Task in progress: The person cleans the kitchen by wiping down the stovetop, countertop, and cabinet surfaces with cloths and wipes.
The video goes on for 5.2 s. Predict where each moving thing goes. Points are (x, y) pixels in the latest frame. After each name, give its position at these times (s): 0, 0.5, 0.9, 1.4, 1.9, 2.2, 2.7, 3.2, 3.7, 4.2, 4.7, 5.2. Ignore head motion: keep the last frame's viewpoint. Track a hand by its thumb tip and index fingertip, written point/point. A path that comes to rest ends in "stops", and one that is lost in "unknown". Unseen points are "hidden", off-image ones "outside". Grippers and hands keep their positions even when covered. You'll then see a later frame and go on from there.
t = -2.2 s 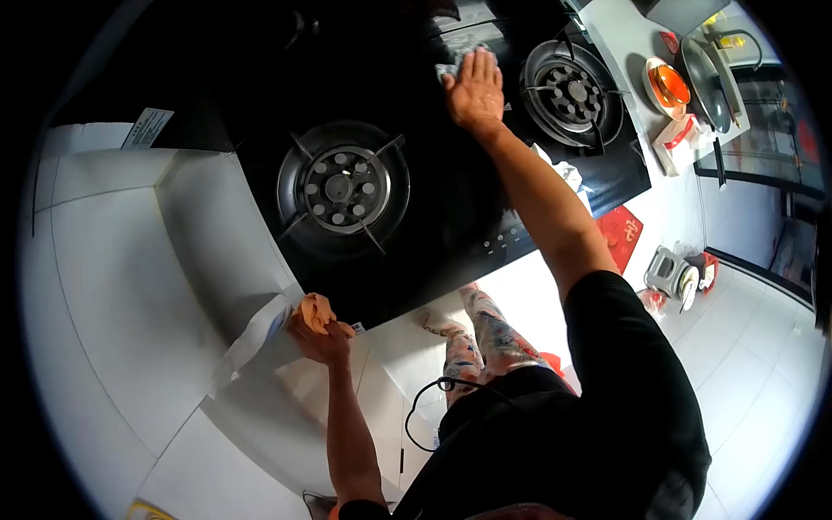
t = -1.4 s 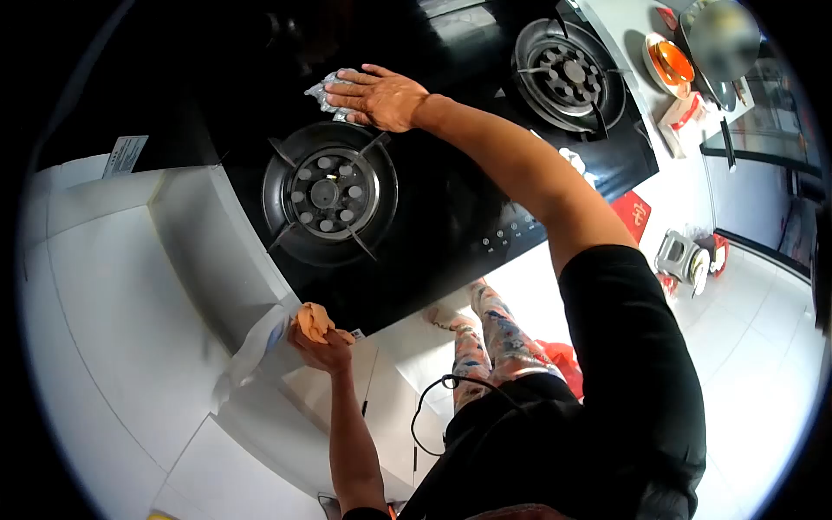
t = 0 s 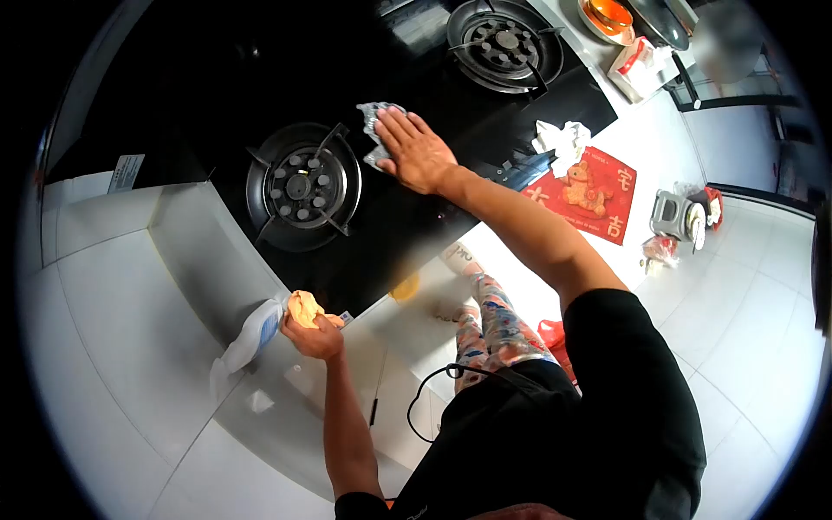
grey wet wipe: (377, 131) (355, 106) (272, 122) (344, 63) (315, 114) (374, 153) (386, 160) (541, 128) (395, 211) (597, 102) (545, 121) (498, 151)
crumpled white tissue: (563, 143) (563, 143) (563, 143) (563, 143) (563, 143) (563, 143) (563, 143) (580, 133) hidden hidden hidden hidden
right hand: (380, 160)/(377, 121) (371, 125)/(354, 100) (296, 135)/(274, 124) (361, 74)/(339, 64) (348, 127)/(315, 121) (390, 174)/(363, 152) (387, 192)/(389, 151) (526, 146)/(546, 119) (404, 247)/(404, 209) (583, 112)/(603, 95) (539, 149)/(553, 116) (505, 186)/(511, 151)

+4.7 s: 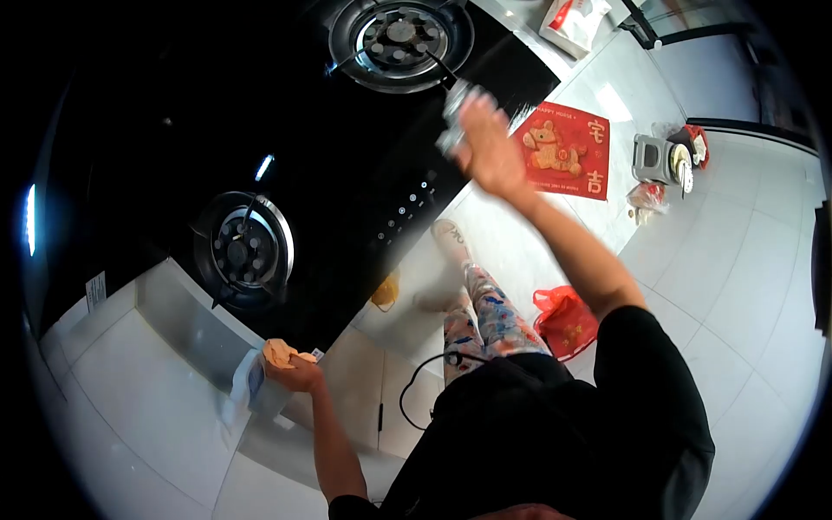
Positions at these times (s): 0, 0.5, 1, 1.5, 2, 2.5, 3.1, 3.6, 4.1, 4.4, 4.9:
grey wet wipe: (458, 114) (413, 162) (358, 246) (316, 323) (287, 161) (418, 122) (465, 2) (421, 139) (255, 154) (177, 226) (193, 232)
right hand: (458, 148)/(465, 106) (430, 197)/(426, 159) unknown

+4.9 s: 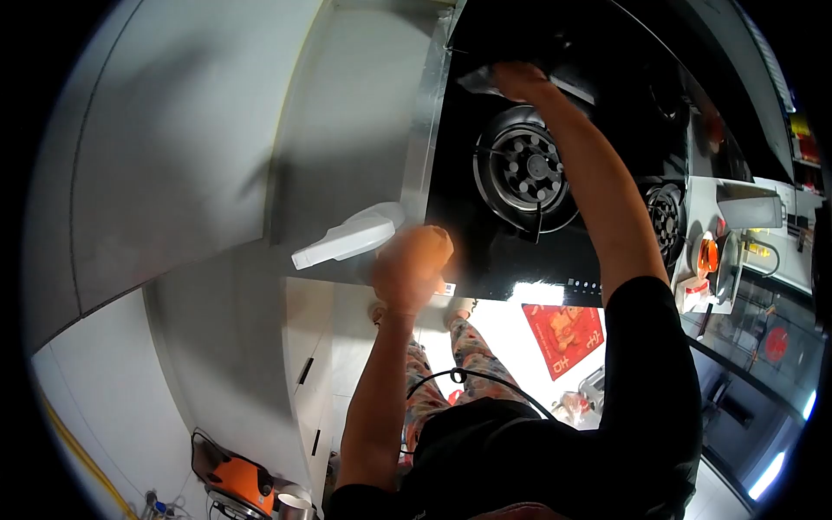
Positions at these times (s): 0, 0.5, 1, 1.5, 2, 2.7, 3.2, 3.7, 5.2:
grey wet wipe: (480, 81) (489, 81) (485, 83) (464, 80) (541, 98) (602, 145) (579, 75) (576, 89) (620, 191)
orange cleaning cloth: (428, 250) (424, 251) (426, 252) (426, 250) (424, 251) (419, 244) (412, 245) (418, 245) (427, 244)
left hand: (430, 262)/(415, 239) (432, 263)/(415, 241) (428, 264)/(413, 239) (428, 264)/(415, 240) (428, 255)/(412, 237) (423, 253)/(405, 231) (422, 251)/(398, 235) (424, 252)/(405, 228) (432, 255)/(412, 234)
right hand: (497, 81)/(500, 84) (508, 96)/(502, 89) (495, 88)/(494, 87) (486, 85)/(487, 87) (543, 98)/(552, 100) (616, 150)/(617, 147) (587, 81)/(589, 80) (583, 95)/(587, 96) (620, 206)/(619, 199)

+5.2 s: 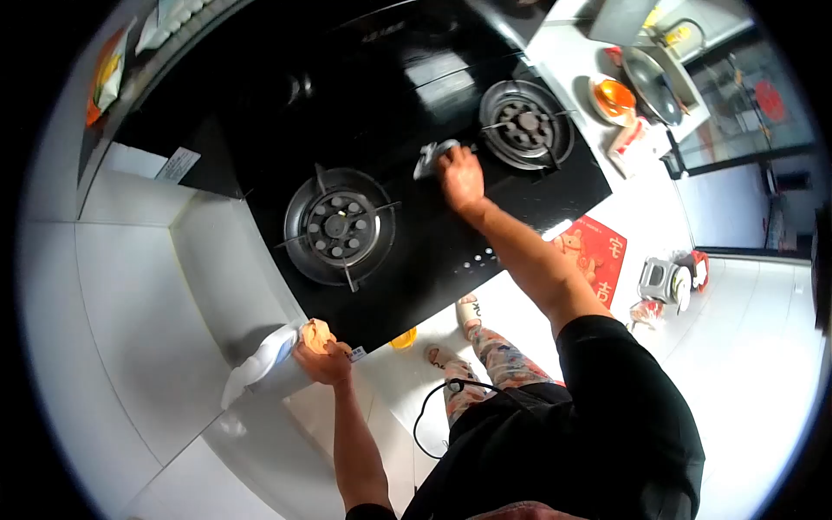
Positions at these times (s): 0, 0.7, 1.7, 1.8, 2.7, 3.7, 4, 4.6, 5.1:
grey wet wipe: (433, 157) (608, 211) hidden hidden hidden hidden hidden hidden hidden
orange cleaning cloth: (317, 337) (335, 395) outside outside outside outside outside outside (227, 493)
left hand: (324, 341)/(304, 338) (330, 412)/(317, 399) outside outside outside outside outside outside outside
right hand: (443, 169)/(440, 163) (610, 212)/(608, 207) (399, 511)/(389, 507) outside outside outside outside outside (229, 497)/(223, 490)

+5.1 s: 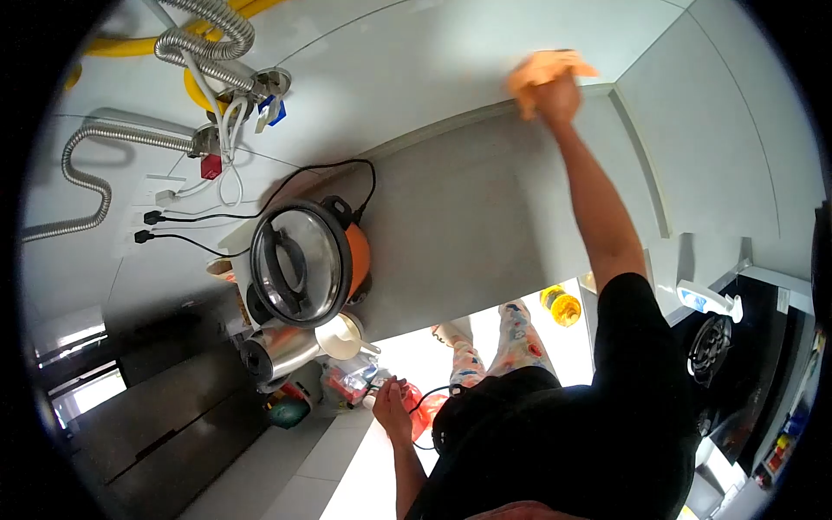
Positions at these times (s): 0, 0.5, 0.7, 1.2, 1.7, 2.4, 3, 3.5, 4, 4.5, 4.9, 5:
orange cleaning cloth: (543, 73) (406, 57) (608, 3) (532, 138) (485, 320) (605, 329) (511, 300) (501, 233) (451, 244) (418, 270) (433, 178) (451, 171)
left hand: (393, 385)/(396, 377) (390, 370)/(392, 362) (399, 363)/(403, 356) (437, 323)/(440, 313) (436, 325)/(446, 312) (565, 361)/(538, 296) (449, 270)/(448, 275) (413, 319)/(384, 290) (454, 261)/(436, 241) (427, 299)/(402, 288) (441, 181)/(413, 172) (457, 174)/(431, 162)
right hand: (537, 70)/(548, 69) (407, 72)/(410, 52) outside (538, 142)/(532, 131) (606, 304)/(582, 290) (667, 336)/(628, 317) (566, 218)/(560, 207) (577, 221)/(574, 200) (458, 256)/(455, 224) (422, 296)/(409, 273) (426, 176)/(410, 162) (443, 167)/(427, 153)

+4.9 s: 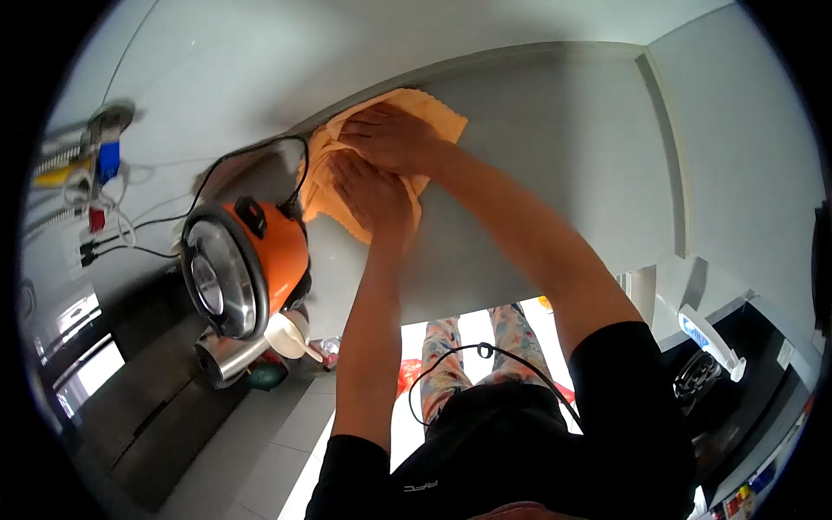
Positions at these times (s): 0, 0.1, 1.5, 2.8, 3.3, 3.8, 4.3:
orange cleaning cloth: (374, 156) (399, 146) (533, 231) (626, 102) (638, 230) (429, 279) (433, 286)
left hand: (382, 161)/(348, 150) (406, 151)/(372, 134) (521, 273)/(529, 236) (636, 116)/(637, 82) (629, 265)/(649, 232) (409, 319)/(419, 299) (393, 319)/(406, 304)
right hand: (365, 154)/(346, 136) (386, 142)/(367, 123) (530, 263)/(552, 239) (636, 94)/(639, 77) (645, 239)/(660, 223) (421, 320)/(430, 287) (462, 319)/(452, 295)

